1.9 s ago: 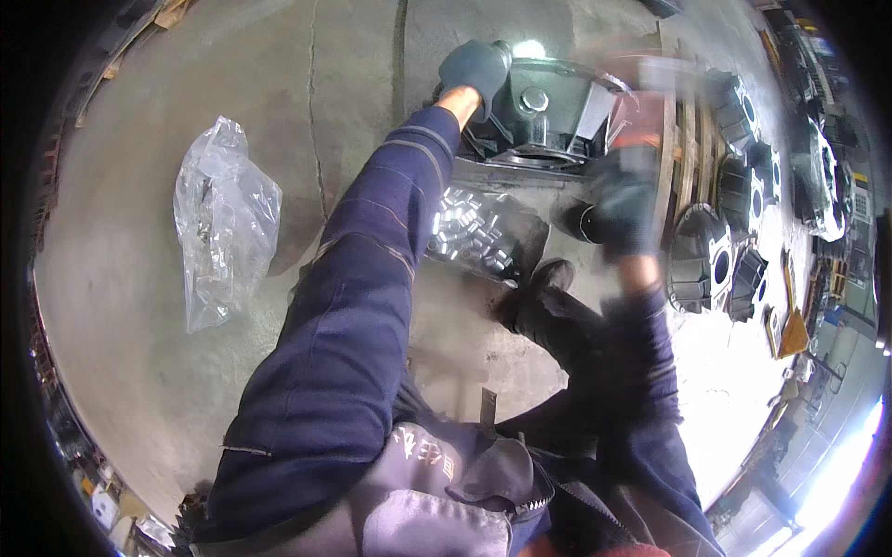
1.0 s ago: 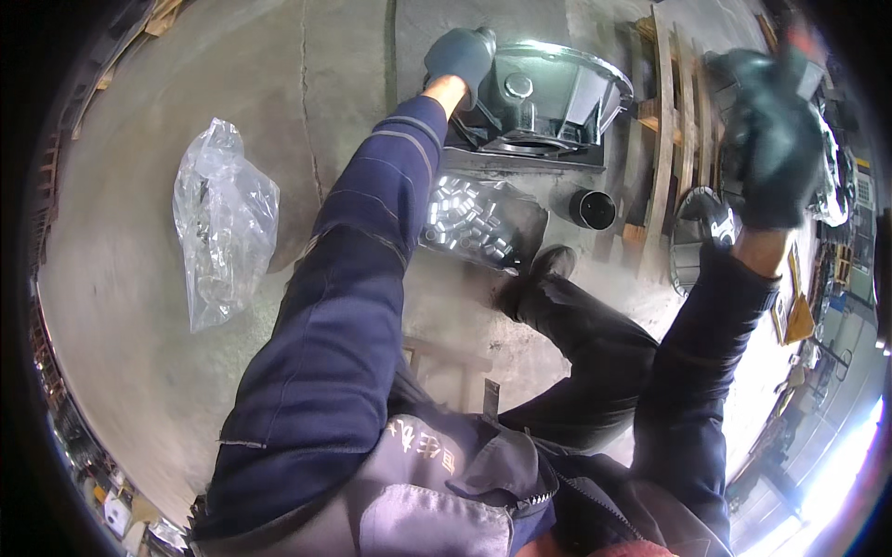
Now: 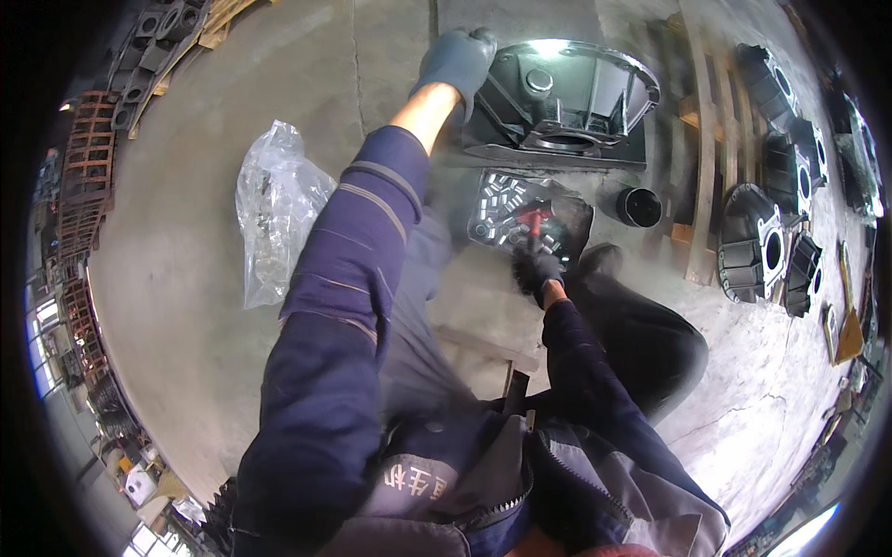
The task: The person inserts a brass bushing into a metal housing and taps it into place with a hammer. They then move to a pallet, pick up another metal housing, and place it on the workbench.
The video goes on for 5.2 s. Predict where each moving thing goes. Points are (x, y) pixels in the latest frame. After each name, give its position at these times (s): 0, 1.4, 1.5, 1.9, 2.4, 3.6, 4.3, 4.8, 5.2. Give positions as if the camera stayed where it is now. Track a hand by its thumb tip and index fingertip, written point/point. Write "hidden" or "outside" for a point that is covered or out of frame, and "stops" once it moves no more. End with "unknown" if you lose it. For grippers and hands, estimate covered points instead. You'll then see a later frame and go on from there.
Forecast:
red-handled hammer: (535, 234) (517, 255) stops
dark metal bell housing: (562, 97) (564, 102) (565, 100) (576, 80) (593, 88) (539, 118) (568, 97) (574, 96) (578, 94)
left hand: (484, 33)/(474, 43) (476, 52)/(476, 67) (481, 50)/(476, 63) (588, 2)/(556, 3) (583, 31)/(548, 42) (514, 24)/(484, 32) (516, 28)/(489, 46) (537, 26)/(509, 32) (649, 170)/(661, 136)
right hand: (520, 245)/(518, 254) (540, 161)/(541, 142) (534, 155)/(534, 138) (602, 124)/(558, 119) (620, 131)/(595, 120) (558, 220)/(562, 222) (532, 215)/(536, 218) (585, 184)/(582, 185) (678, 164)/(665, 154)

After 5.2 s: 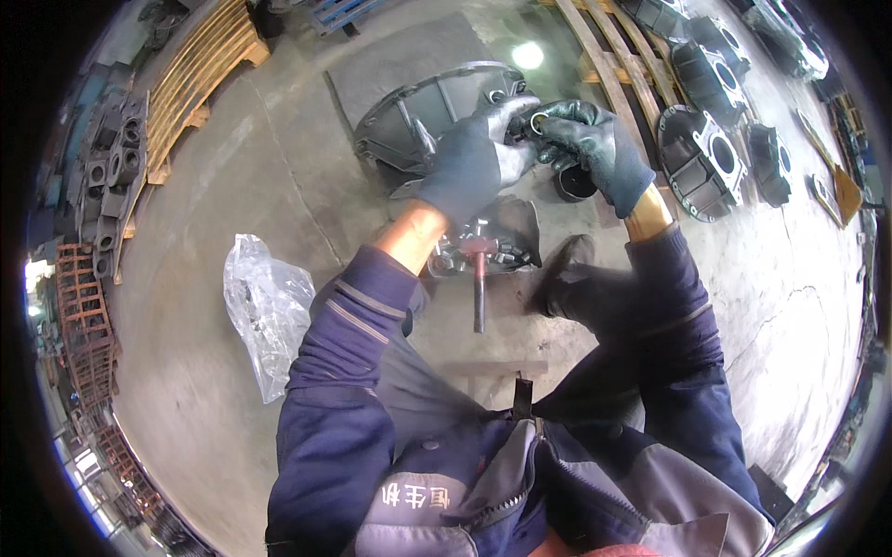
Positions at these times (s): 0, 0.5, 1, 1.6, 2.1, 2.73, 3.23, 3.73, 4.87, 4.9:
brass bushing: (537, 124) (537, 119) (538, 125) (542, 124) (540, 127) (538, 130) (545, 136) (591, 170) (573, 187) (573, 187)
left hand: (530, 146)/(529, 110) (540, 137)/(533, 107) (529, 144)/(525, 117) (530, 127)/(538, 111) (526, 128)/(537, 110) (521, 128)/(530, 107) (536, 130)/(544, 117) (455, 82)/(427, 80) stops
right hand: (550, 126)/(537, 124) (551, 136)/(547, 115) (544, 141)/(537, 105) (539, 139)/(548, 112) (546, 139)/(540, 110) (544, 140)/(537, 112) (551, 141)/(548, 119) (587, 173)/(592, 164) (574, 188)/(576, 182) (573, 188)/(576, 182)

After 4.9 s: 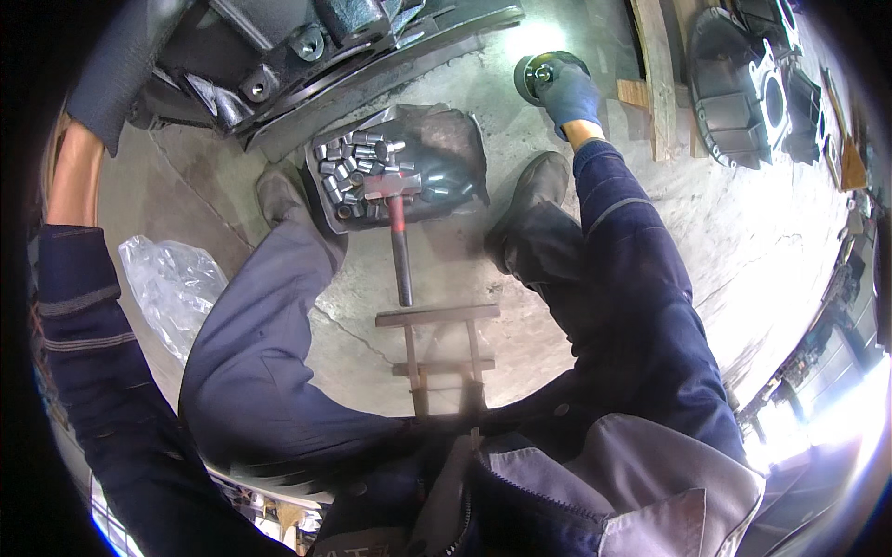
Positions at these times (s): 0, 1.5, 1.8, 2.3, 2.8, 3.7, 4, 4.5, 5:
dark metal bell housing: (272, 49) (290, 6) (288, 12) (282, 12) (281, 11) (302, 5) (307, 5) (304, 11) (299, 5)
brass bushing: (544, 75) outside outside outside outside outside stops
right hand: (545, 80)/(549, 71) outside outside outside outside unknown

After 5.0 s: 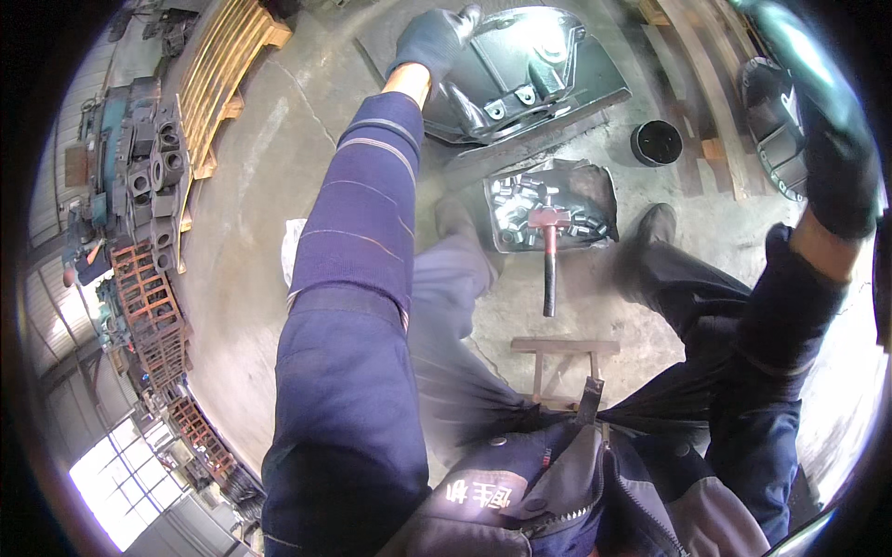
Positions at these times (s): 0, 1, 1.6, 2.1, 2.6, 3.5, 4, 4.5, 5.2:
right hand: (779, 63)/(774, 35) (775, 92)/(773, 48) unknown

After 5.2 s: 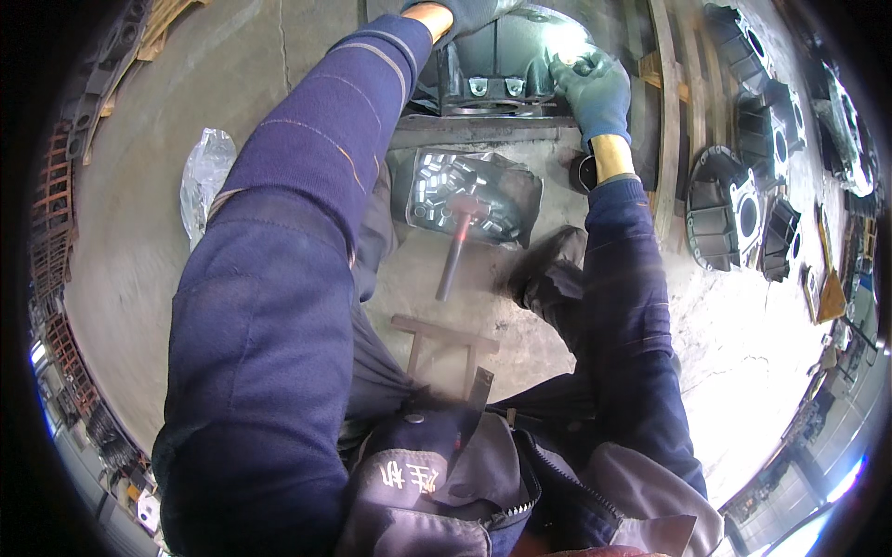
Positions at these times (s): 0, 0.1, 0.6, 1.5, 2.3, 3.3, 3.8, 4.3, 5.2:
red-handled hammer: (459, 237) (459, 237) (459, 237) (459, 237) (462, 236) (522, 226) (530, 222) (531, 227) (682, 90)
right hand: (557, 62)/(573, 55) (561, 62)/(576, 53) (562, 65)/(579, 56) (482, 224)/(491, 223) (447, 241)/(443, 245) (507, 237)/(504, 242) (516, 231)/(509, 240) (507, 237)/(505, 242) (639, 121)/(648, 116)

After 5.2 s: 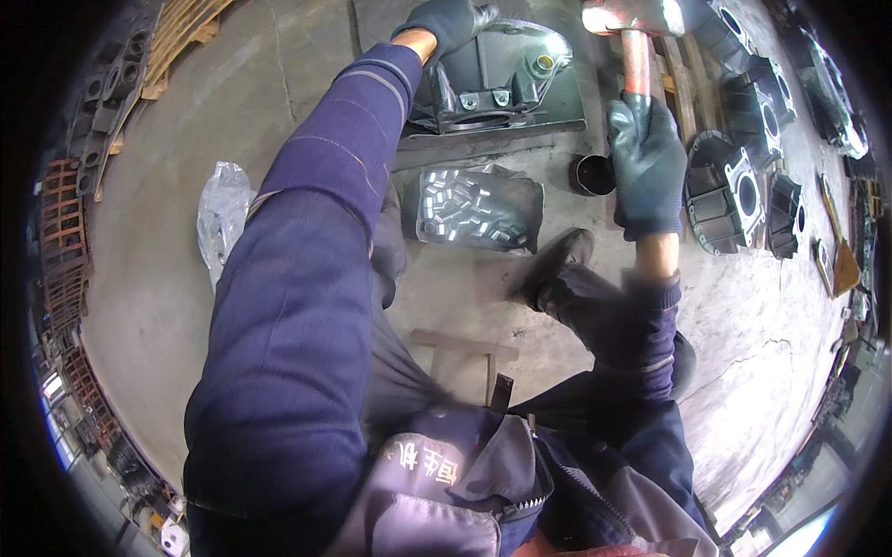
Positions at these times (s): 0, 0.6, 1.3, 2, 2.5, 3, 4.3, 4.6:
red-handled hammer: (636, 70) (614, 55) (582, 90) (502, 227) (494, 234) (494, 234) (556, 202) (832, 90)
dark metal bell housing: (488, 74) (491, 74) (489, 75) (470, 101) (488, 75) stops
steel driver plug: hidden hidden hidden hidden hidden (593, 84) (548, 62) (548, 62)
left hand: (495, 10)/(478, 15) (498, 10)/(478, 17) (498, 9)/(477, 11) (493, 8)/(472, 13) (493, 15)/(457, 27) (490, 12)/(462, 23) (493, 15)/(470, 21) (494, 14)/(470, 22)
right hand: (613, 109)/(623, 105) (590, 103)/(605, 93) (579, 123)/(596, 113) (499, 226)/(508, 218) (479, 199)/(482, 196) (576, 100)/(585, 82) (540, 227)/(536, 235) (763, 114)/(750, 99)

